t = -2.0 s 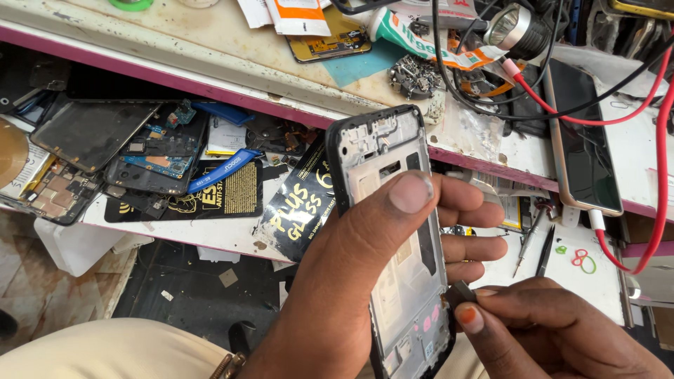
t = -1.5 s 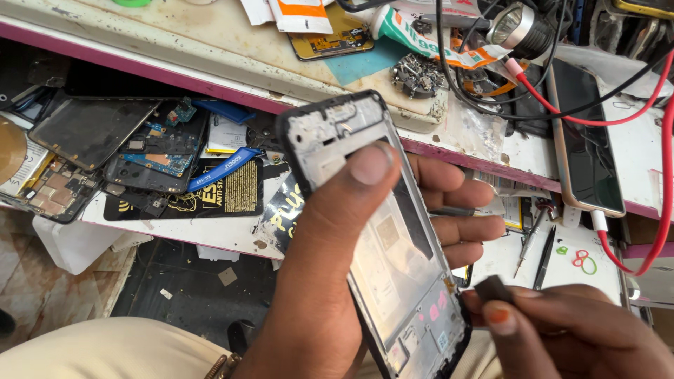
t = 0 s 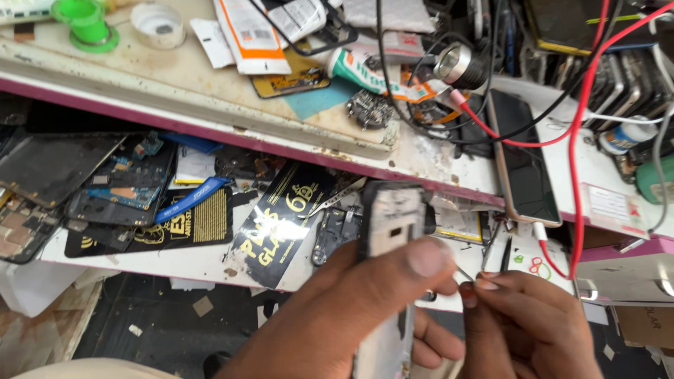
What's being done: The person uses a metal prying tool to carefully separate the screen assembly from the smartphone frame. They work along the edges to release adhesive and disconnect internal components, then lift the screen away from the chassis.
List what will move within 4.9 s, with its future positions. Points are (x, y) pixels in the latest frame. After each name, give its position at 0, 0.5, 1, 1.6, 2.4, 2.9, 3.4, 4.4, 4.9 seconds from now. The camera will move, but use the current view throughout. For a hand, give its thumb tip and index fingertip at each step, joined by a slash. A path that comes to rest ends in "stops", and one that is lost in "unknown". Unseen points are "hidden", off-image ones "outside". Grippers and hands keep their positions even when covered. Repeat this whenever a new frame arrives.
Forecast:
smartphone frame with silver interior: (390, 295) (370, 272) (339, 266) (334, 255) (331, 248) (333, 251) (336, 252) (325, 249) (326, 248)
small flat metal prying blade: (465, 276) hidden hidden (408, 229) (407, 225) (409, 228) (412, 233) (401, 228) (401, 228)
left hand: (412, 244)/(440, 251) (392, 216)/(431, 237) (352, 207)/(382, 219) (347, 217)/(380, 226) (348, 215)/(377, 224) (353, 217)/(380, 227) (359, 222)/(384, 231) (340, 218)/(373, 225) (341, 220)/(372, 227)
right hand: (469, 290)/(497, 294) (505, 284)/(544, 262) (578, 218)/(597, 214) (555, 223)/(609, 210) (556, 220)/(606, 208) (553, 215)/(609, 206) (552, 214)/(613, 204) (646, 215)/outside (580, 238)/(549, 194)

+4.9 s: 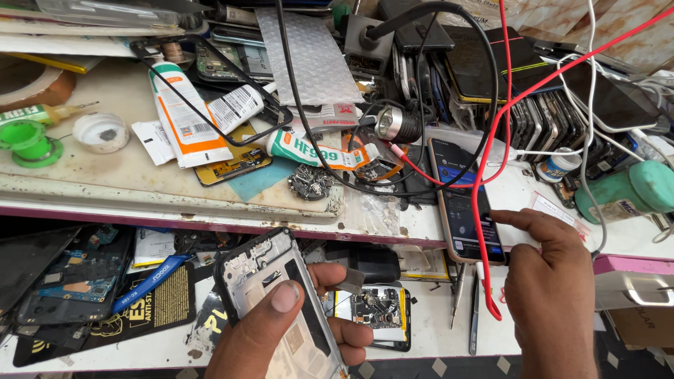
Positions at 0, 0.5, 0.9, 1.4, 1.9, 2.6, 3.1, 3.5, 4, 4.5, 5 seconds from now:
right hand: (524, 258)/(492, 219) (569, 254)/(574, 215) (548, 252)/(597, 197) (548, 252)/(524, 233) (537, 253)/(506, 240) (507, 202)/(547, 141) (541, 211)/(552, 148) (621, 234)/(557, 168) (641, 243)/(559, 176) (608, 242)/(508, 168) (602, 242)/(518, 170)

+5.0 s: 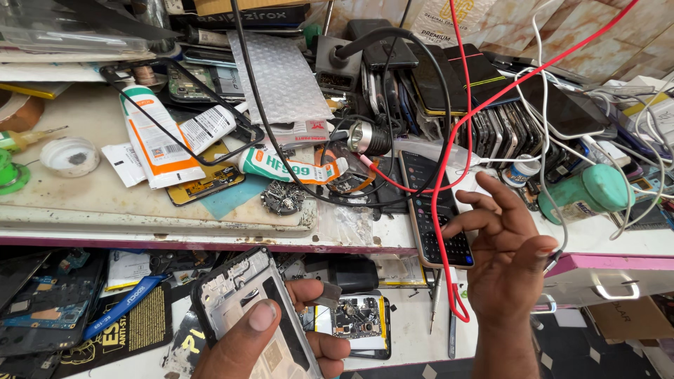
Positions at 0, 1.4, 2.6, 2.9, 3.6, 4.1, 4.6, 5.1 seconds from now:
right hand: (553, 245)/(483, 179) (505, 228)/(484, 167) (509, 227)/(486, 170) (531, 228)/(496, 169) (508, 217)/(499, 162) (523, 210)/(512, 166) (526, 211)/(499, 170) (504, 195)/(492, 173)

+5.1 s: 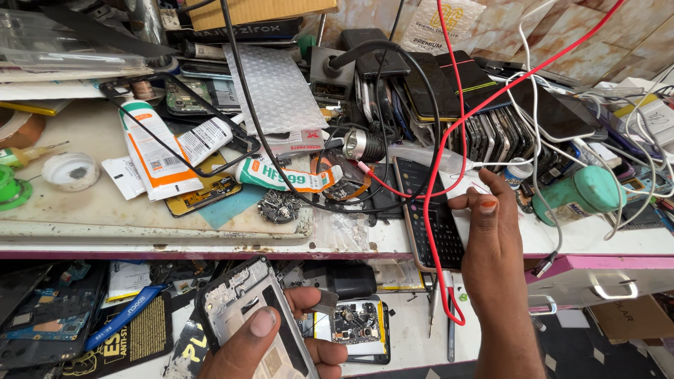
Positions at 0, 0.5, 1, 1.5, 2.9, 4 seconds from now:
right hand: (491, 194)/(482, 174) (496, 198)/(492, 174) (472, 257)/(485, 177) (470, 254)/(487, 174) (436, 221)/(487, 164) (427, 226)/(474, 162)

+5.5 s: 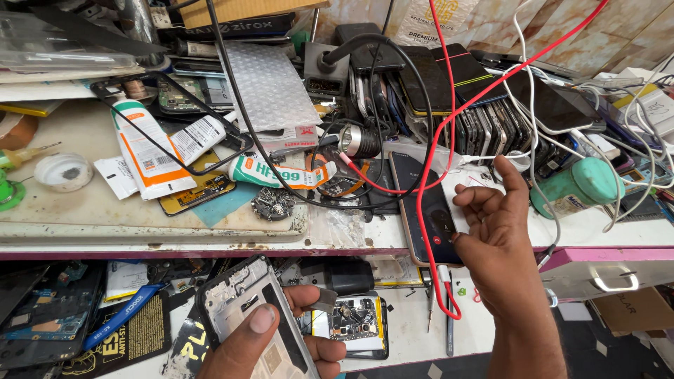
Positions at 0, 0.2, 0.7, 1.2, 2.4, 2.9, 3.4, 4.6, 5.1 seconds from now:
smartphone frame with silver interior: (258, 330) (257, 328) (261, 340) outside (325, 378) (322, 375) (272, 371) (249, 377) (245, 378)
small flat metal prying blade: (325, 300) (324, 298) (319, 301) hidden hidden hidden (383, 348) (349, 376) (345, 375)
left hand: (269, 303)/(310, 293) (270, 303)/(306, 295) (266, 306)/(297, 303) (250, 342)/(300, 327) (351, 354)/(353, 347) (349, 354)/(347, 343) (262, 336)/(303, 290) outside/(297, 291) outside/(298, 293)
right hand: (462, 245)/(496, 159) (470, 239)/(502, 162) (466, 241)/(504, 173) outside (370, 353)/(377, 331) (359, 356)/(369, 335) (388, 359)/(399, 345) outside outside

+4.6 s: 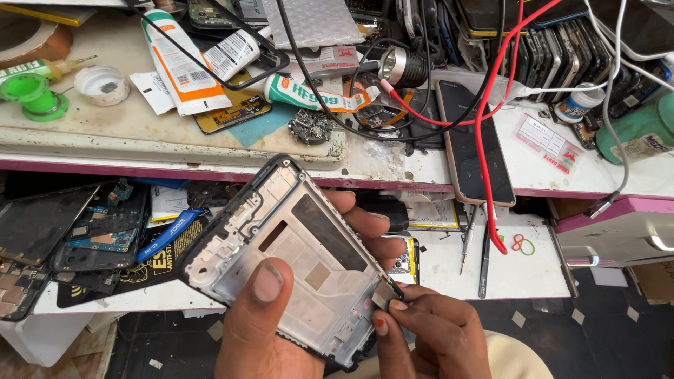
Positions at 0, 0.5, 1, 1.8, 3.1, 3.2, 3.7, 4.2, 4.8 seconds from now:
smartphone frame with silver interior: (295, 265) (291, 266) (303, 276) (313, 280) (325, 283) (324, 283) (316, 280) (326, 282) (316, 273)
left hand: (275, 262)/(339, 201) (283, 274)/(339, 202) (318, 290)/(357, 215) (337, 296)/(367, 225) (350, 297)/(370, 231) (345, 300)/(366, 235) (333, 294)/(358, 232) (342, 303)/(369, 237) (304, 265)/(352, 228)
right hand: (381, 311)/(400, 312) (377, 310)/(391, 310) (377, 311)/(390, 309) (377, 313)/(388, 315) (380, 309)/(387, 305) (380, 306)/(389, 303) (382, 306)/(387, 304) (380, 308)/(393, 305) (396, 302)/(405, 304)

